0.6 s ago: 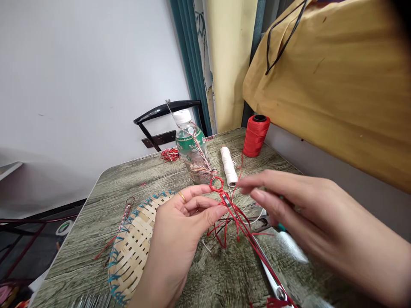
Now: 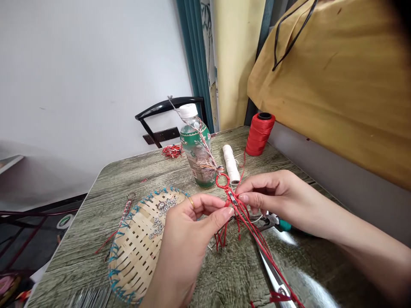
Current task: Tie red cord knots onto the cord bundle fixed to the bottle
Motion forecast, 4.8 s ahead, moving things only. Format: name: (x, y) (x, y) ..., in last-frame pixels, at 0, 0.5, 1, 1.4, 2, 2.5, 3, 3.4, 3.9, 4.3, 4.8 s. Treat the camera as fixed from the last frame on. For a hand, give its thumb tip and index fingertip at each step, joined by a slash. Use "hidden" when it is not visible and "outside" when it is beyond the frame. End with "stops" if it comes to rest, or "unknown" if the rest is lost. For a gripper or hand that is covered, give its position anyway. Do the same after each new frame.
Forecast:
left hand: (233, 206)/(228, 207) (224, 201)/(226, 202) (232, 203)/(229, 202) (235, 212)/(236, 205) (239, 202)/(240, 195) (231, 192)/(239, 181) (240, 200)/(239, 186) (241, 204)/(231, 190) stops
right hand: (240, 199)/(237, 210) (238, 203)/(237, 214) (237, 204)/(224, 205) (238, 211)/(234, 216) (244, 218)/(250, 229) (243, 216)/(242, 228) (242, 215)/(239, 226) (241, 214)/(236, 227) (243, 216)/(239, 231) (245, 215)/(241, 227) (244, 216)/(242, 227)

